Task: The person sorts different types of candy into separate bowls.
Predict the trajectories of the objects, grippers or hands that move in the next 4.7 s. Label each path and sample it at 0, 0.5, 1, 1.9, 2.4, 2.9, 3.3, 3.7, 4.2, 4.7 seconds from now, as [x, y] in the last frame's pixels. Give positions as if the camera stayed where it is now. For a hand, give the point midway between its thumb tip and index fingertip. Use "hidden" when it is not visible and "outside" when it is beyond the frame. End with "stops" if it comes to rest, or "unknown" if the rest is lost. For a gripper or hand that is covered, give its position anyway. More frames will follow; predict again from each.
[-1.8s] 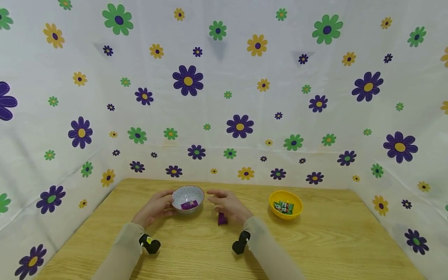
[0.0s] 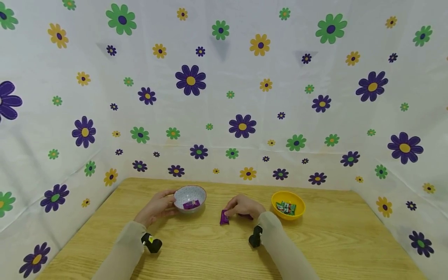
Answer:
purple wrapped candy: [225, 217] [222, 212] [219, 204] [202, 196] [196, 200] [187, 202] stops
right hand: [219, 208] [218, 203] [215, 196] [201, 189] [194, 194] [194, 197] [201, 192] [209, 192] [224, 197] [233, 202]

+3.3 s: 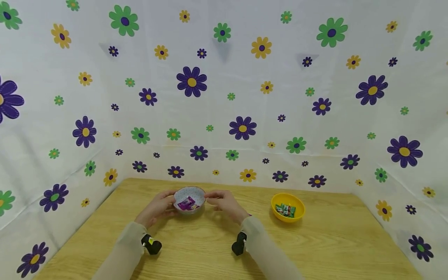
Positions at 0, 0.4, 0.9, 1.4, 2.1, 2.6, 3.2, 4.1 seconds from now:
purple wrapped candy: [245, 216] [245, 216] [245, 216] [246, 216] [246, 216] [243, 214] [233, 208] [211, 197]
right hand: [200, 193] [209, 194] [224, 198] [233, 203] [234, 209] [233, 205] [225, 201] [206, 192]

